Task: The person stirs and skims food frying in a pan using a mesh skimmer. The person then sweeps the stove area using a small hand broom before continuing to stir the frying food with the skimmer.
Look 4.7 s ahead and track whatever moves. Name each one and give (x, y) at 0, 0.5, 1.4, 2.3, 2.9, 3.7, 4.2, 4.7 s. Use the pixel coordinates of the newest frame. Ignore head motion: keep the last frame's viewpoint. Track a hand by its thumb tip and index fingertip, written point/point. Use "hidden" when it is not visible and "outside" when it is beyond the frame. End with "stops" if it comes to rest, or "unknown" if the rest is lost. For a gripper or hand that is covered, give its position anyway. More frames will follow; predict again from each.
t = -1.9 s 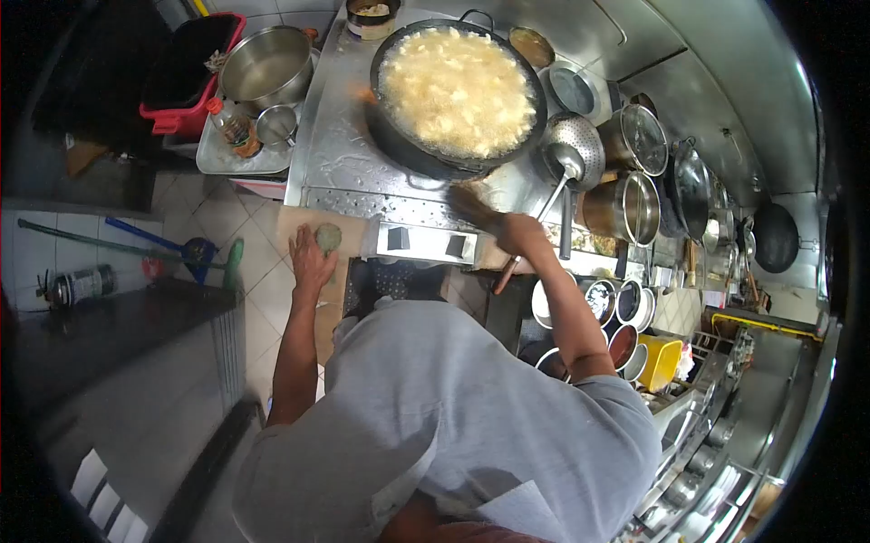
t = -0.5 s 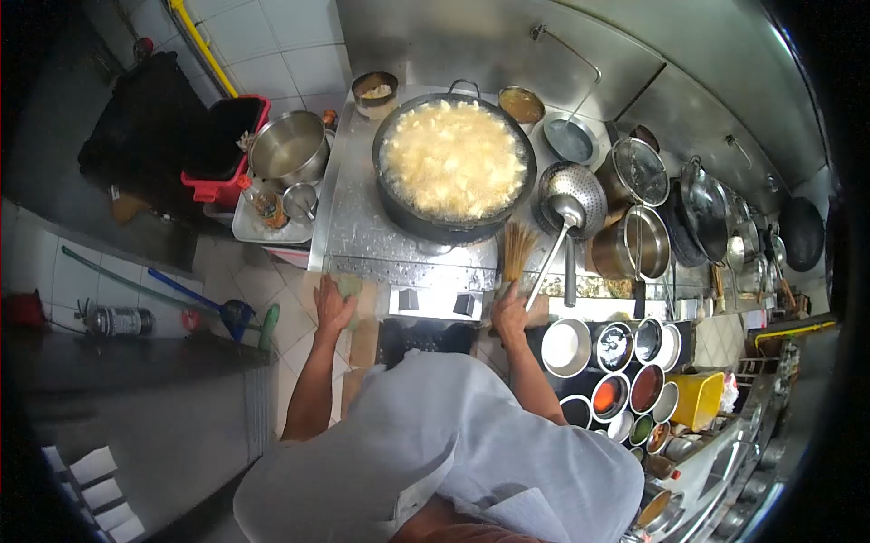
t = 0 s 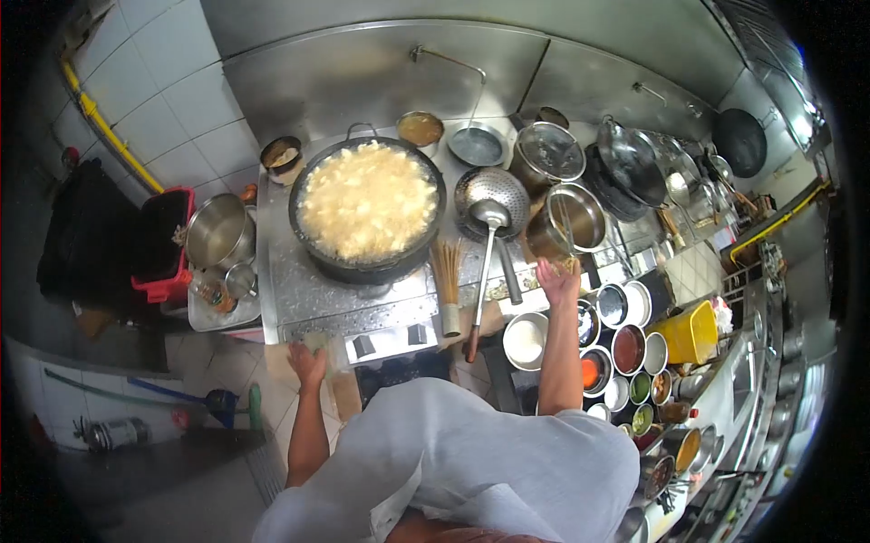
wire mesh skimmer: (551, 152) (534, 128) (352, 156) (356, 205) (396, 130) (388, 150) (382, 157) (388, 170)
left hand: (321, 351)/(299, 342) (308, 375)/(287, 370) (329, 431)/(326, 439) (333, 429)/(328, 436) (331, 422)/(324, 428) (347, 446)/(340, 450) (342, 436)/(335, 442) (334, 420)/(330, 426)
right hand: (576, 261)/(553, 258) (533, 248)/(531, 233) (442, 266)/(432, 241) (501, 243)/(474, 226) (488, 188)/(483, 172) (482, 178)/(476, 171) (492, 198)/(483, 187) (519, 222)/(511, 202)

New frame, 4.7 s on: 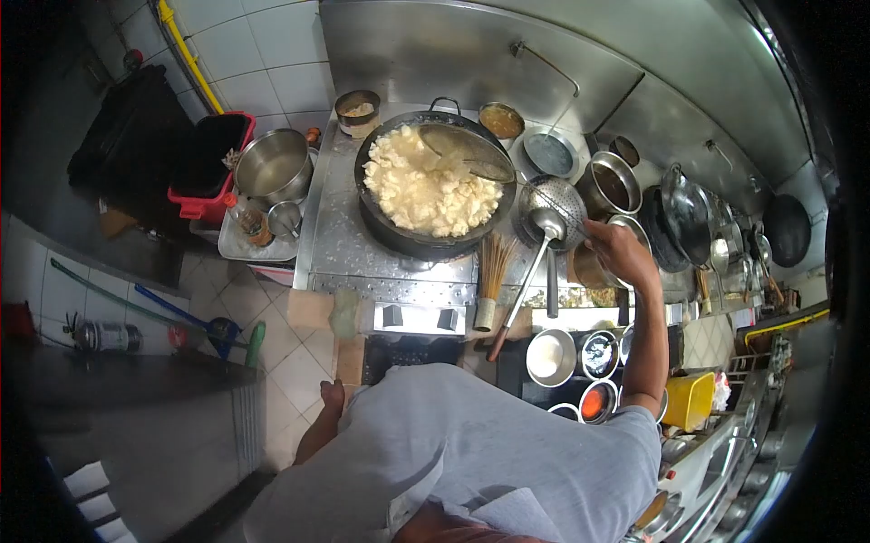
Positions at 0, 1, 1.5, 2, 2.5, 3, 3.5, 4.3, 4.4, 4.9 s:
wire mesh skimmer: (468, 152) (409, 134) (390, 143) (440, 128) (440, 164) (384, 183) (460, 158) (437, 170) (446, 159) (432, 125)
right hand: (592, 241)/(589, 220) (493, 246)/(495, 230) (483, 253)/(481, 235) (512, 259)/(516, 240) (543, 305)/(544, 284) (474, 311)/(466, 285) (508, 311)/(509, 288) (491, 319)/(489, 293) (492, 314)/(492, 288) (505, 247)/(500, 222)

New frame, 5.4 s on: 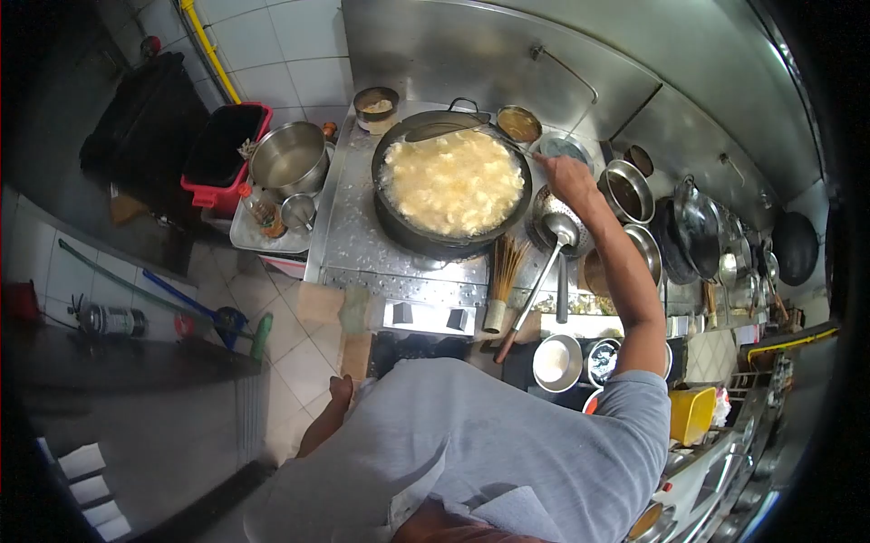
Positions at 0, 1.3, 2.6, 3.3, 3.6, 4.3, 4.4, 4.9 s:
wire mesh skimmer: (446, 129) (502, 148) (479, 150) (495, 175) (443, 187) (466, 134) (467, 150) (484, 164)
right hand: (554, 171)/(537, 157) (617, 274)/(611, 244) (533, 305)/(535, 281) (542, 334)/(540, 308) (524, 325)/(522, 299) (538, 243)/(530, 217) (542, 252)/(533, 227) (577, 288)/(567, 257)

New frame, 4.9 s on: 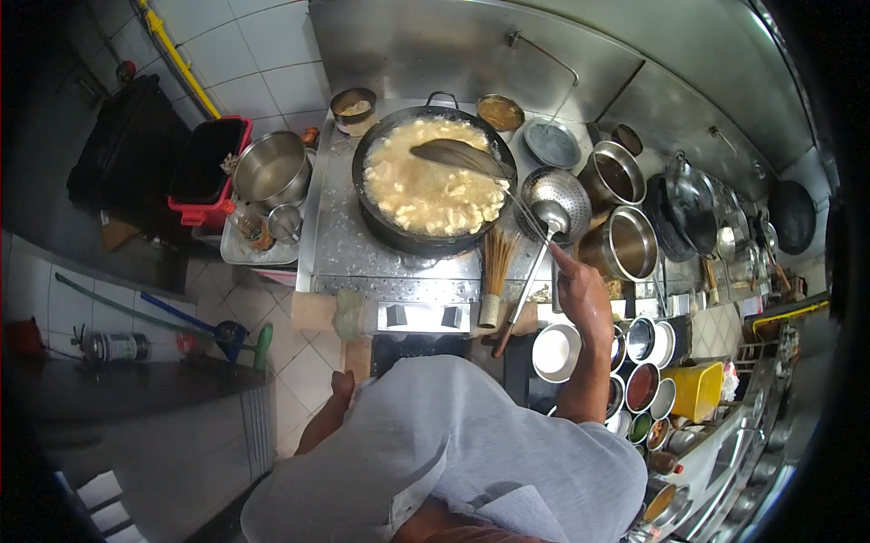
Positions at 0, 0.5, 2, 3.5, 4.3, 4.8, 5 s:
wire mesh skimmer: (462, 159) (444, 128) (444, 161) (621, 171) stops
long steel ladle with wooden grip: (537, 262) (537, 262) (537, 262) (541, 265) (579, 176) (567, 147) (567, 138)
left hand: (350, 373)/(343, 375) (351, 375)/(343, 379) (352, 382)/(344, 387) (353, 382)/(344, 386) (352, 398)/(348, 406) (361, 415)/(359, 418) (362, 414)/(360, 417)
right hand: (567, 281)/(554, 249) (511, 261)/(511, 236) (503, 304)/(504, 277) (518, 334)/(520, 335) (557, 210)/(556, 216) (570, 148)/(576, 152) (563, 159)/(566, 162)

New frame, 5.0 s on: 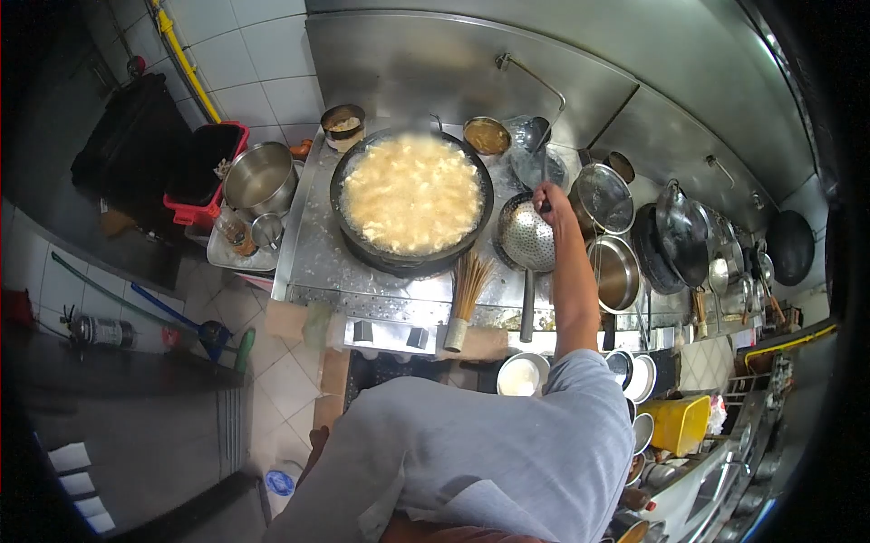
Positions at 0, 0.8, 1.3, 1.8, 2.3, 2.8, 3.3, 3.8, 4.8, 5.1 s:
long steel ladle with wooden grip: (542, 163) (547, 168) (545, 191) (541, 177) (487, 125) (462, 122) (516, 195) (543, 226) (524, 268) (514, 287)
left hand: (327, 424)/(325, 427) (325, 425)/(325, 428) (330, 423)/(327, 426) (326, 421)/(325, 425) (327, 419)/(327, 421) (331, 425)/(329, 427) (323, 408)/(323, 409) (322, 399)/(321, 400) (309, 391)/(309, 391) (302, 350)/(291, 339)
right hand: (540, 184)/(543, 187) (550, 174)/(556, 178) (539, 213)/(539, 217) (555, 183)/(560, 188) (505, 134)/(512, 137) (477, 162)/(481, 165) (500, 270)/(504, 270) (502, 306)/(522, 289) (486, 335)/(506, 319) (472, 354)/(495, 341)

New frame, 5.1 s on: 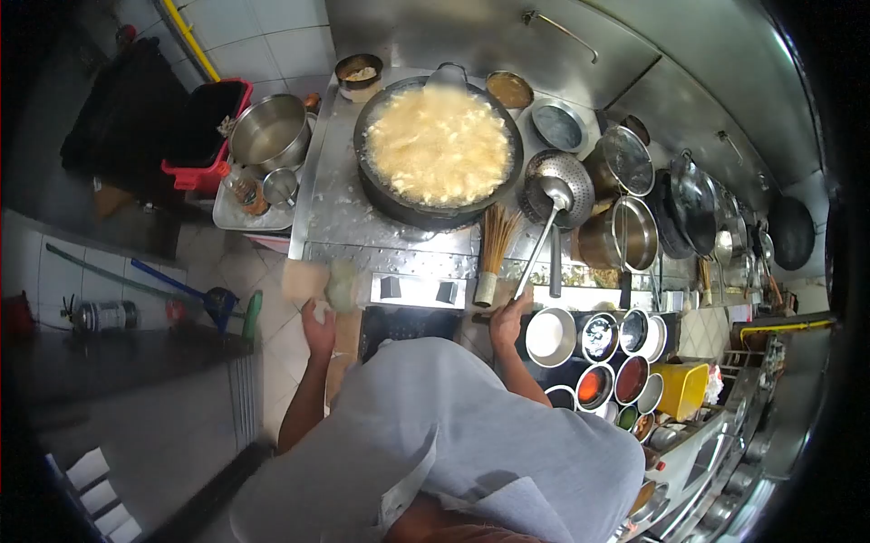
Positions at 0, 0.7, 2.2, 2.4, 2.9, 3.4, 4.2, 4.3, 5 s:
bamboo hand broom: (492, 254) (440, 263) (412, 245) (414, 260) (372, 243) (513, 264) (499, 247) (497, 243) (501, 252)
left hand: (327, 312)/(314, 301) (333, 288)/(314, 277) (333, 288)/(315, 276) (334, 289)/(315, 276) (335, 288)/(316, 277) (333, 288)/(314, 276) (343, 281)/(325, 270) (344, 282)/(325, 271) (322, 327)/(320, 329)
right hand: (503, 309)/(525, 296) (445, 284)/(457, 263) (442, 253)/(442, 249) (451, 269)/(453, 267) (403, 267)/(396, 250) (528, 271)/(532, 265) (482, 282)/(502, 270) (486, 284)/(502, 272) (629, 233)/(626, 235)

